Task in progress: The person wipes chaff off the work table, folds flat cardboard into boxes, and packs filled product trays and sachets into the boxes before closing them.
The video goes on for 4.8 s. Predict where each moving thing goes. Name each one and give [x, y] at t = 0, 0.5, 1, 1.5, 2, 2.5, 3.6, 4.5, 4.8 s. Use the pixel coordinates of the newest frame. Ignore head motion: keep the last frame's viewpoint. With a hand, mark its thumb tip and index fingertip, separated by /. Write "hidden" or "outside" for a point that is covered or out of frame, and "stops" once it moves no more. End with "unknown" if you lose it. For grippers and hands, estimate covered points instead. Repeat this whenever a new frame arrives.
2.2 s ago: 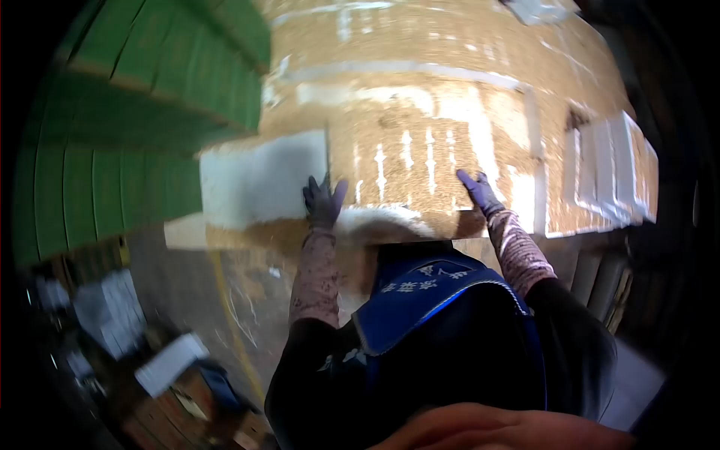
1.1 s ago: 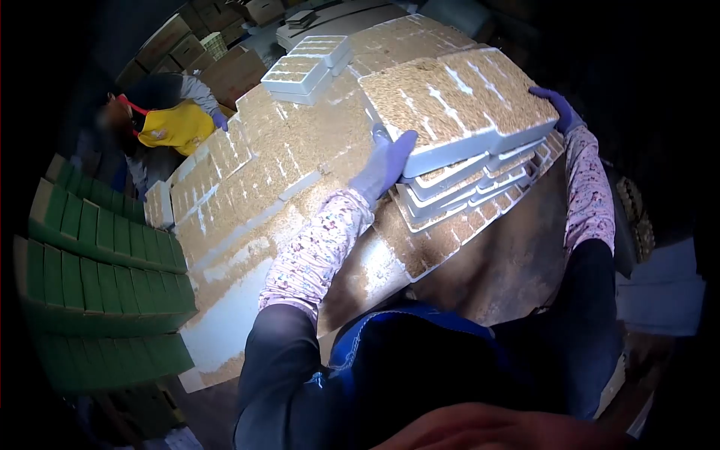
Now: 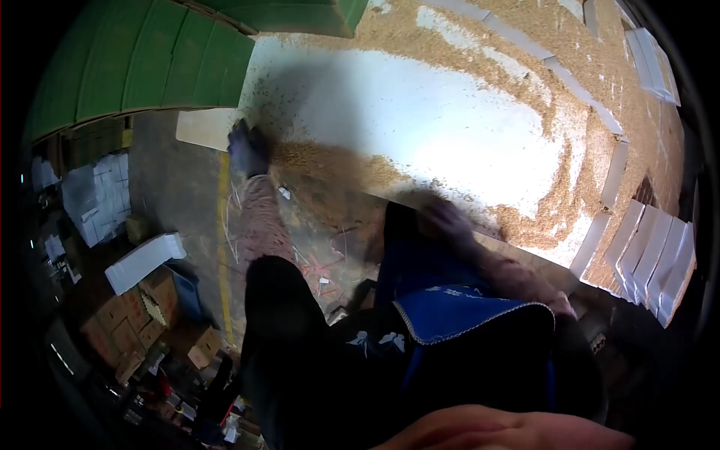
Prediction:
chaff-filled foam tray: hidden hidden hidden hidden outside outside [443, 15] [518, 63] [559, 106]
chaff-filled foam tray: hidden hidden hidden hidden hidden [622, 104] [611, 131] [589, 110] [612, 148]
left hand: [255, 127]/[242, 118] [335, 59]/[302, 52] [410, 16]/[388, 6] [587, 149]/[588, 136] [581, 110]/[576, 89] [510, 41]/[507, 17] [417, 34]/[421, 32] [495, 38]/[495, 44] [528, 83]/[525, 87]
right hand: [431, 227]/[425, 213] [491, 151]/[501, 128] [496, 209]/[496, 187] [500, 197]/[497, 186] [557, 186]/[558, 170] [586, 108]/[596, 92] [634, 175]/[627, 165] [603, 149]/[590, 139] [628, 186]/[619, 173]

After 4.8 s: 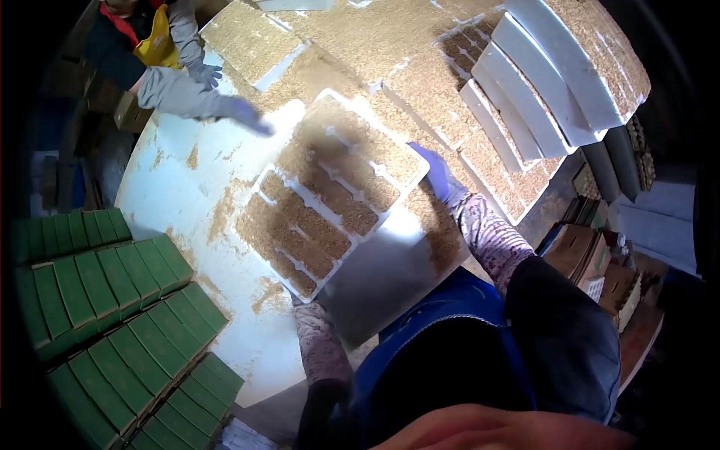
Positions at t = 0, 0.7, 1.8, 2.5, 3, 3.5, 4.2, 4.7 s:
chaff-filled foam tray: [295, 231] [292, 219] [375, 128] stops
chaff-filled foam tray: hidden [327, 213] [380, 140] stops
chaff-filled foam tray: [358, 157] [379, 143] stops
white foam tray with holes: [593, 289] [593, 289] [593, 289] [593, 289] [593, 289] [593, 289] [588, 292] [564, 323]
left hand: [275, 247]/[285, 234] [259, 233]/[275, 226] [247, 311]/[239, 324] [252, 349]/[243, 356] [314, 311]/[300, 306] [573, 271]/[570, 258] [589, 239]/[582, 235] [600, 234]/[590, 230]
right hand: [412, 144]/[397, 145] [361, 219]/[353, 216] [389, 297]/[386, 289] [337, 288]/[328, 281] [472, 254]/[465, 236] [566, 331]/[561, 331] [585, 307]/[587, 306] [571, 323]/[570, 332]

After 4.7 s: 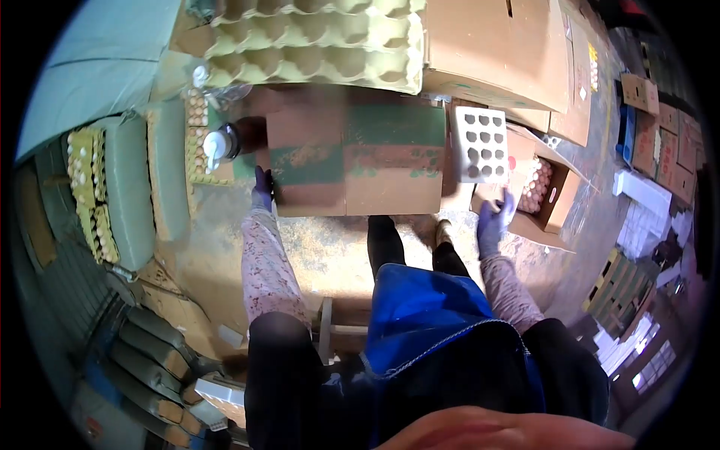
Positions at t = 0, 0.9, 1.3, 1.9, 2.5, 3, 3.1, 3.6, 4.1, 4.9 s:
stack of flat green-brown cartons: [356, 160] [405, 287] [470, 394] [529, 378] [502, 392] [502, 384] [502, 384] [503, 390] [504, 392] [501, 398]
left hand: [258, 164]/[272, 172] [356, 341]/[361, 322] [482, 400]/[479, 385] [554, 377]/[549, 367] [528, 381]/[532, 373] [529, 395]/[527, 389] [528, 396]/[528, 390] [527, 398]/[531, 393] [526, 399]/[529, 393] [524, 383]/[521, 381]
right hand: [486, 204]/[504, 186] [481, 250]/[470, 235] [472, 379]/[465, 363] [514, 393]/[512, 381] [489, 407]/[483, 398] [478, 403]/[474, 405] [489, 407]/[486, 409] [489, 401]/[484, 403] [497, 400]/[495, 402] [488, 400]/[476, 396]

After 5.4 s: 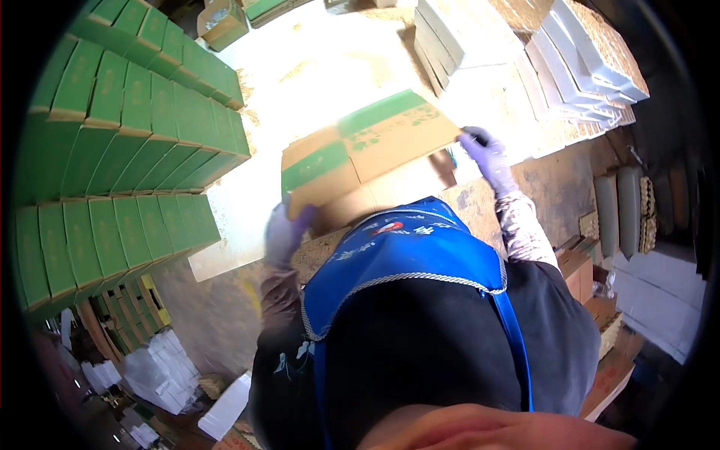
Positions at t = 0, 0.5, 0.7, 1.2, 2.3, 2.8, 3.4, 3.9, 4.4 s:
chaff-filled foam tray: [470, 28] [470, 28] [470, 28] [470, 28] [458, 54] [377, 136] [373, 147] stops
stack of grey cardboard sheets: hidden outside outside outside outside outside outside outside [349, 46]
small printed sachet: hidden hidden hidden hidden hidden hidden [409, 108] [381, 117] [357, 127]
left hand: [314, 205]/[301, 197] [278, 171]/[274, 180] [357, 179]/[353, 175] [312, 172]/[314, 155] [321, 149]/[315, 136] [367, 155]/[351, 120] [391, 101]/[389, 85] outside/[317, 2] [319, 63]/[320, 62]
right hand: [462, 139]/[462, 132] [428, 92]/[426, 75] [368, 115]/[368, 74] [431, 140]/[406, 115] [504, 74]/[500, 57] [421, 114]/[423, 95] [440, 113]/[437, 100] [418, 120]/[412, 101] [412, 116]/[408, 93]

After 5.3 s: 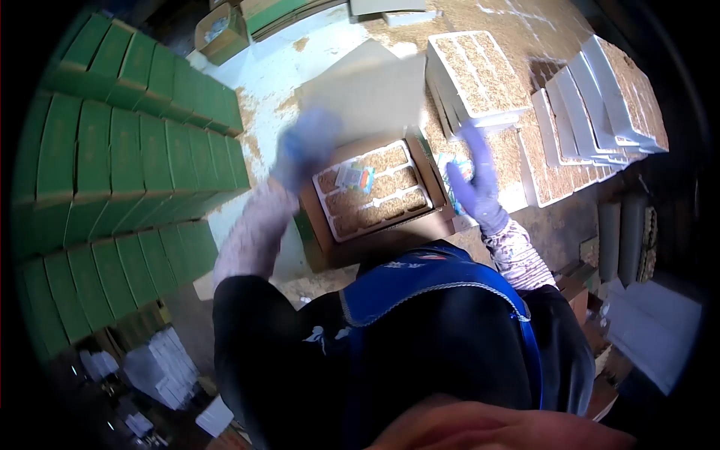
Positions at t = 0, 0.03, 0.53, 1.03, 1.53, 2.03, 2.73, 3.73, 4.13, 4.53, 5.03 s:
chaff-filled foam tray: [477, 74] [477, 74] [477, 74] [477, 74] [477, 74] [477, 74] [477, 74] [476, 104] [423, 170] [377, 195] [379, 195]
green-brown cardboard box: [375, 197] [375, 197] [371, 194] [275, 233] [240, 248] stops
green-brown cardboard box: hidden hidden hidden hidden hidden [371, 193] [368, 222] [372, 201] [364, 223] [374, 203] [374, 203]
grey cardboard sheet: [362, 103] [368, 121] [367, 196] [252, 248] [236, 250] [236, 250] [236, 250] [236, 250] [236, 250] [236, 250] hidden
left hand: [328, 141]/[330, 134] [340, 162]/[340, 158] [318, 207]/[314, 192] [253, 246]/[253, 239] [300, 269]/[290, 257] [288, 245]/[283, 241] [334, 227]/[325, 204] [331, 222]/[315, 197] [324, 216]/[320, 194] [380, 231]/[371, 193] [378, 155]/[370, 139]
right hand: [443, 171]/[453, 144] [440, 170]/[447, 144] [421, 148]/[423, 152] [281, 223]/[298, 185] [430, 196]/[448, 181] [460, 168]/[465, 160] [435, 250]/[411, 222] [509, 135]/[527, 134] [489, 181]/[495, 137] [432, 192]/[436, 173] [470, 185]/[475, 176]

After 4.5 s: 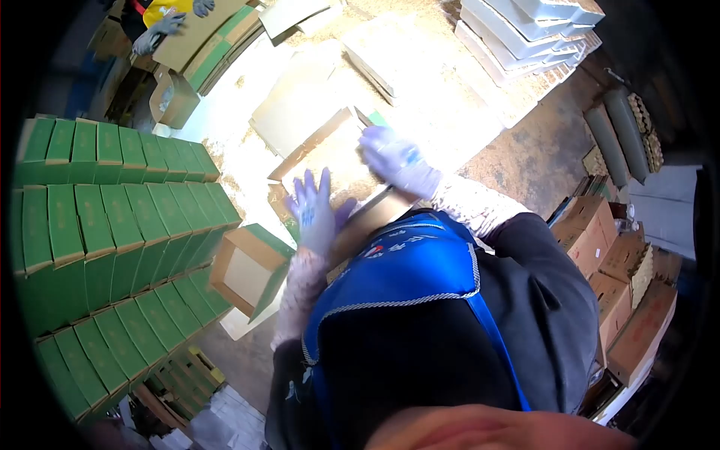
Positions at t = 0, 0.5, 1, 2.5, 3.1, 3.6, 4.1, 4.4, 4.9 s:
chaff-filled foam tray: [394, 51] [394, 51] [394, 51] [394, 51] [394, 51] [394, 51] [394, 51] [394, 51] [398, 69]
green-brown cardboard box: [338, 189] [338, 189] [338, 189] [233, 272] [226, 276] stops
green-brown cardboard box: hidden hidden hidden hidden hidden [333, 172] [337, 192] [332, 176] [334, 183]
grey cardboard sheet: hidden hidden [283, 96] [231, 284] [223, 285] stops
left hand: [347, 203]/[325, 172] [316, 137]/[308, 128] [296, 129]/[286, 109] [264, 305]/[250, 301] [321, 255]/[305, 253] [277, 221]/[276, 221] [302, 195]/[293, 186] [294, 214]/[288, 201] [301, 203]/[285, 190]
right hand: [376, 148]/[372, 130] [429, 135]/[431, 125] [395, 107]/[393, 102] [245, 245]/[245, 227] [417, 179]/[425, 155] [360, 114]/[354, 87] [406, 188]/[374, 170] [362, 119]/[358, 114] [416, 108]/[431, 91]

